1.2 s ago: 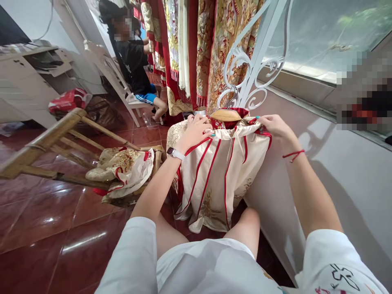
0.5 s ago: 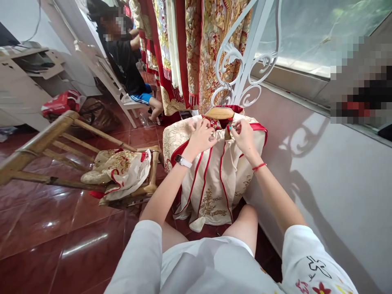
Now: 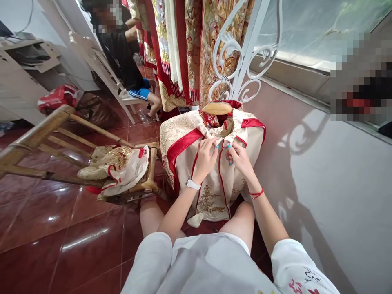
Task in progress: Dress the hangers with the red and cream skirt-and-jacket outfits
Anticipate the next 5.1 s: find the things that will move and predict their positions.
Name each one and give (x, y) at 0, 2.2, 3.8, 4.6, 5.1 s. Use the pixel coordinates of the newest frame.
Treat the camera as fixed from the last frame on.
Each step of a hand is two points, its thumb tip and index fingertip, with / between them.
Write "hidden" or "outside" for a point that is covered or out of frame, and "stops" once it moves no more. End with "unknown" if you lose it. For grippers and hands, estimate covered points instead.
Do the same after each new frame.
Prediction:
cream skirt with red trim and drawstring: (216, 166) (209, 170) (210, 173) (211, 167) (210, 165)
left hand: (217, 148)/(220, 143) (199, 191)/(197, 201) unknown

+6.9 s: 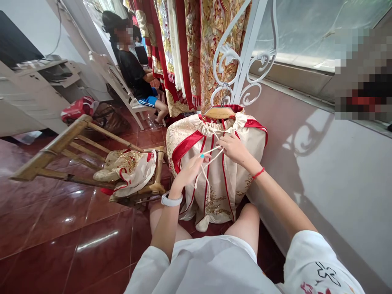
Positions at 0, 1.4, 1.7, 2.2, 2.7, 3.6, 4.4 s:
left hand: (206, 155)/(209, 163) (133, 155)/(128, 154) (168, 168)/(167, 164) (217, 142)/(216, 141) (205, 134)/(201, 143) (224, 125)/(224, 120) (209, 130)/(212, 131)
right hand: (216, 145)/(215, 147) (247, 136)/(242, 136) (242, 137)/(238, 133) (233, 132)/(234, 140) (236, 131)/(237, 129) (219, 124)/(218, 127) (242, 119)/(239, 125)

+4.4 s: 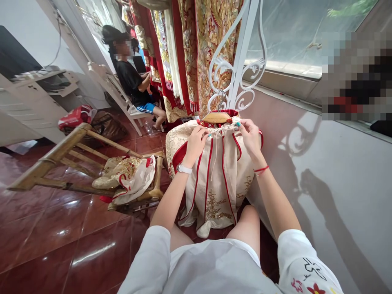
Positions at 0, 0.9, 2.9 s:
cream skirt with red trim and drawstring: (216, 173) (215, 172) (217, 160)
gold-embroidered cream jacket with red trim: (127, 177) (127, 177) (151, 215)
left hand: (207, 133)/(210, 135) (211, 137)/(210, 141) (112, 209)/(119, 180)
right hand: (238, 122)/(235, 128) (241, 138)/(247, 141) (176, 232)/(172, 198)

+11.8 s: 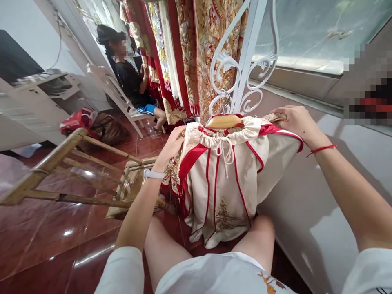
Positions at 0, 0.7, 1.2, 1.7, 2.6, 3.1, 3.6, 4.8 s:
cream skirt with red trim and drawstring: (225, 180) (225, 180) (235, 189) (230, 190) (217, 187) stops
gold-embroidered cream jacket with red trim: (176, 167) (179, 155) (183, 151) (185, 149) (191, 131) (192, 138) (212, 163) (216, 161)
left hand: (185, 134)/(191, 128) (225, 129)/(229, 118) (261, 132)/(265, 131) (251, 141)/(257, 136) (191, 112)/(193, 115) (177, 165)/(176, 155) (204, 183)/(202, 170) (210, 194)/(208, 183)
right hand: (276, 120)/(270, 117) (285, 130)/(277, 127) (301, 115)/(294, 110) (285, 160)/(278, 149) (265, 111)/(257, 113) (266, 162)/(262, 148) (236, 176)/(233, 164) (224, 195)/(220, 179)

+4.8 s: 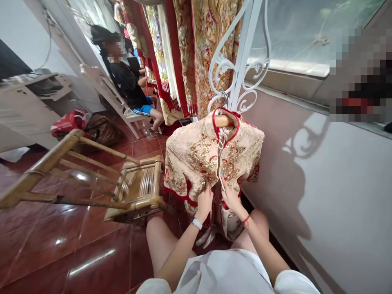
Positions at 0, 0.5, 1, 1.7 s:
left hand: (210, 191)/(208, 181) (169, 133)/(172, 136) (173, 139)/(173, 143) (170, 142)/(171, 147)
right hand: (223, 191)/(220, 176) (261, 132)/(260, 131) (261, 134)/(257, 137) unknown

